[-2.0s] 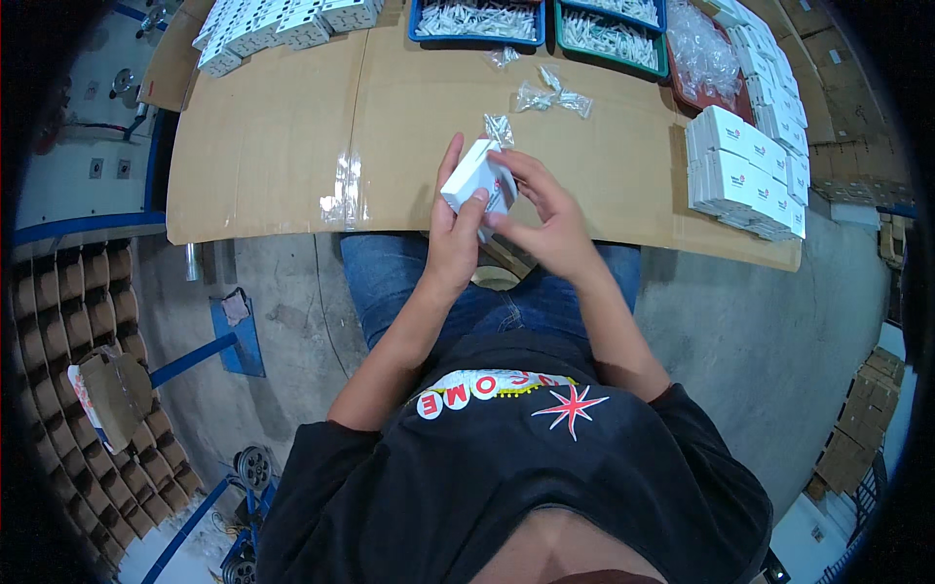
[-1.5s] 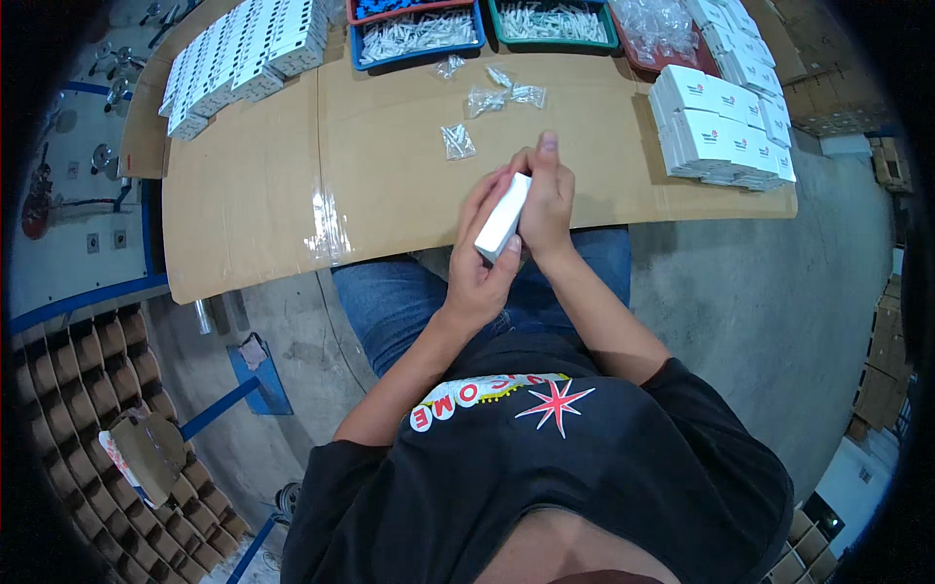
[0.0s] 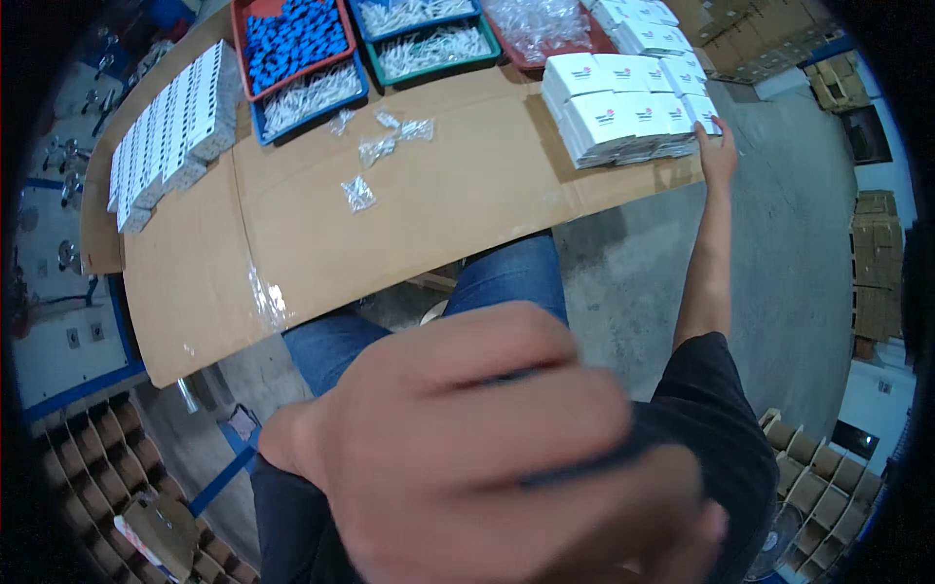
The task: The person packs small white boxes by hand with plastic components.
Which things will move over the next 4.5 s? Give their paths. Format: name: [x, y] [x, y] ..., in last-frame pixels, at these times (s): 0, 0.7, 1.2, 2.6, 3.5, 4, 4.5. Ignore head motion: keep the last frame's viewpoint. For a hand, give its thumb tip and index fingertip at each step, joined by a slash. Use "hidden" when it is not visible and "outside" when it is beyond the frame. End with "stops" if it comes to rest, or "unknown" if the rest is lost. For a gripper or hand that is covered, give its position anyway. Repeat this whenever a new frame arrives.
small clear plastic parts bag: [418, 130] [418, 130] [434, 124] [448, 2] hidden hidden hidden
left hand: [623, 504]/[632, 478] [360, 261]/[361, 231] [344, 251]/[340, 233] [342, 220]/[334, 211] stops
right hand: [691, 121]/[708, 115] [450, 146]/[458, 145] [450, 121]/[449, 118] outside outside [443, 20]/[442, 18] [408, 101]/[424, 97]

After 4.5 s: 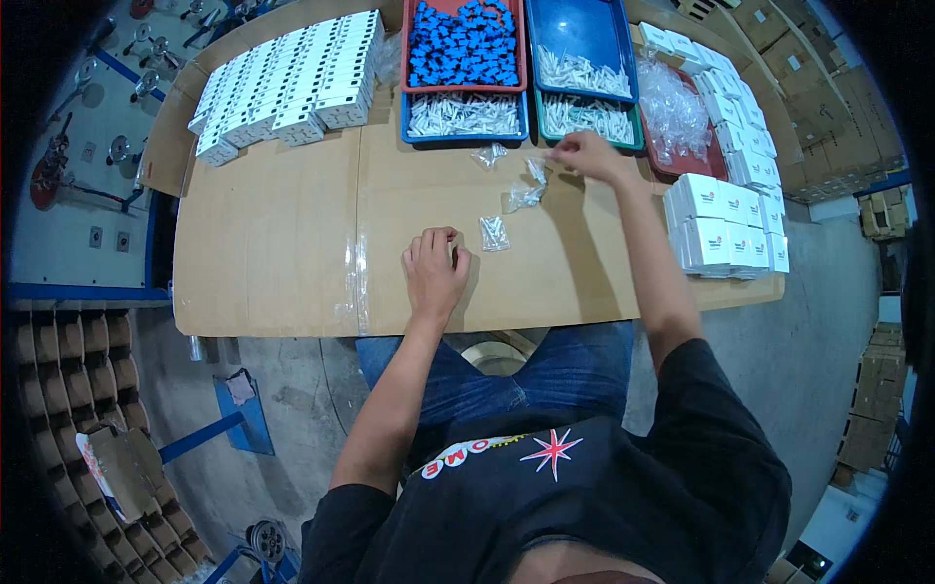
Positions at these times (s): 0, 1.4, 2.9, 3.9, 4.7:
small clear plastic parts bag: [536, 169] [612, 118] [699, 82] hidden hidden
small clear plastic parts bag: [523, 197] [523, 197] [523, 197] [567, 192] [603, 122]
right hand: [546, 157]/[557, 157] [589, 110]/[605, 109] [685, 84]/[696, 80] [568, 183]/[560, 181] [593, 115]/[595, 117]

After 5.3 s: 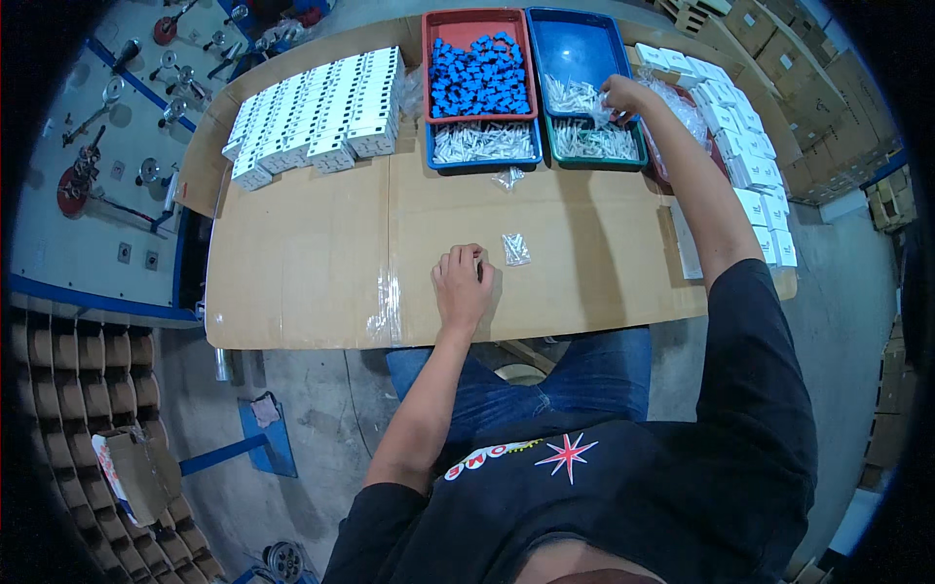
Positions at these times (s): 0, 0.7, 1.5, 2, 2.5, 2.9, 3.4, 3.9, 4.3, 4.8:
small clear plastic parts bag: [602, 108] [603, 99] [604, 103] [593, 169] [592, 181] [588, 183] [608, 132] hidden hidden hidden
small clear plastic parts bag: [516, 248] [516, 248] [516, 248] [516, 248] [516, 248] [516, 248] [516, 248] [516, 248] [516, 248] [532, 268]
left hand: [483, 265]/[477, 253] [480, 265]/[475, 252] [483, 261]/[476, 247] [586, 163]/[588, 172] [588, 183]/[584, 188] [588, 180]/[593, 187] [604, 174]/[605, 181] [494, 273]/[488, 263] [511, 266]/[504, 255] [518, 256]/[518, 255]
right hand: [598, 105]/[598, 101] [602, 92]/[601, 87] [606, 100]/[605, 99] [609, 167]/[609, 163] [612, 194]/[614, 189] [604, 192]/[606, 188] [611, 128]/[613, 125] [676, 107]/[679, 96] [545, 253]/[532, 235] [534, 260]/[525, 249]

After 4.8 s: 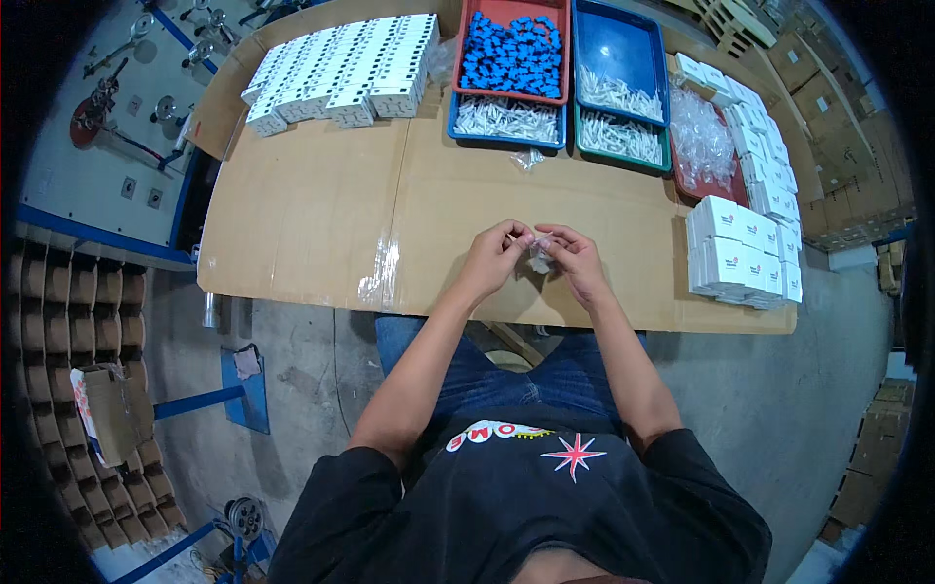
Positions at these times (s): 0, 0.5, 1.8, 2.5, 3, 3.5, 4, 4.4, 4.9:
small clear plastic parts bag: [539, 253] [548, 199] [531, 127] [519, 115] [525, 95] [540, 84] hidden hidden hidden
small clear plastic parts bag: [527, 159] [527, 159] [527, 159] [527, 159] [527, 159] [527, 159] [527, 159] [522, 161] [568, 168]
left hand: [527, 238]/[527, 237] [492, 238]/[481, 228] [493, 240]/[483, 234] [496, 240]/[486, 233] [496, 240]/[486, 234] [496, 240]/[487, 234] [491, 241]/[482, 232] stops
right hand: [542, 245]/[535, 232] [558, 184]/[544, 185] [529, 117]/[528, 116] [518, 114]/[519, 113] [529, 95]/[521, 88] [548, 83]/[544, 77] [699, 124]/[702, 118] [532, 175]/[524, 158] [581, 158]/[571, 156]

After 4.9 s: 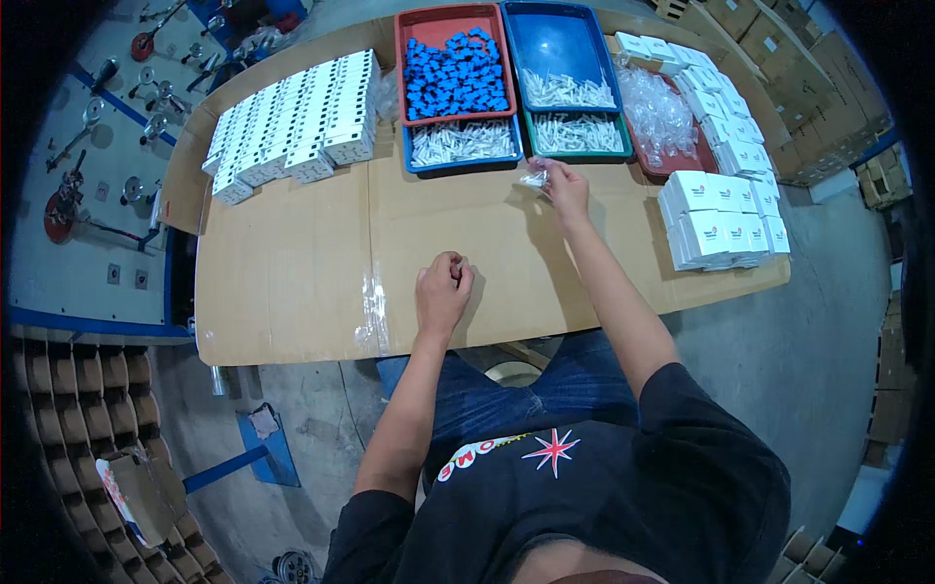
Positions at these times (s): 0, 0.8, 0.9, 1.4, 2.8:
small clear plastic parts bag: [535, 177] [594, 96] [610, 88] [601, 77] hidden
right hand: [546, 163]/[535, 162] [584, 80]/[593, 87] [590, 82]/[598, 83] [588, 68]/[601, 71] [668, 99]/[678, 110]

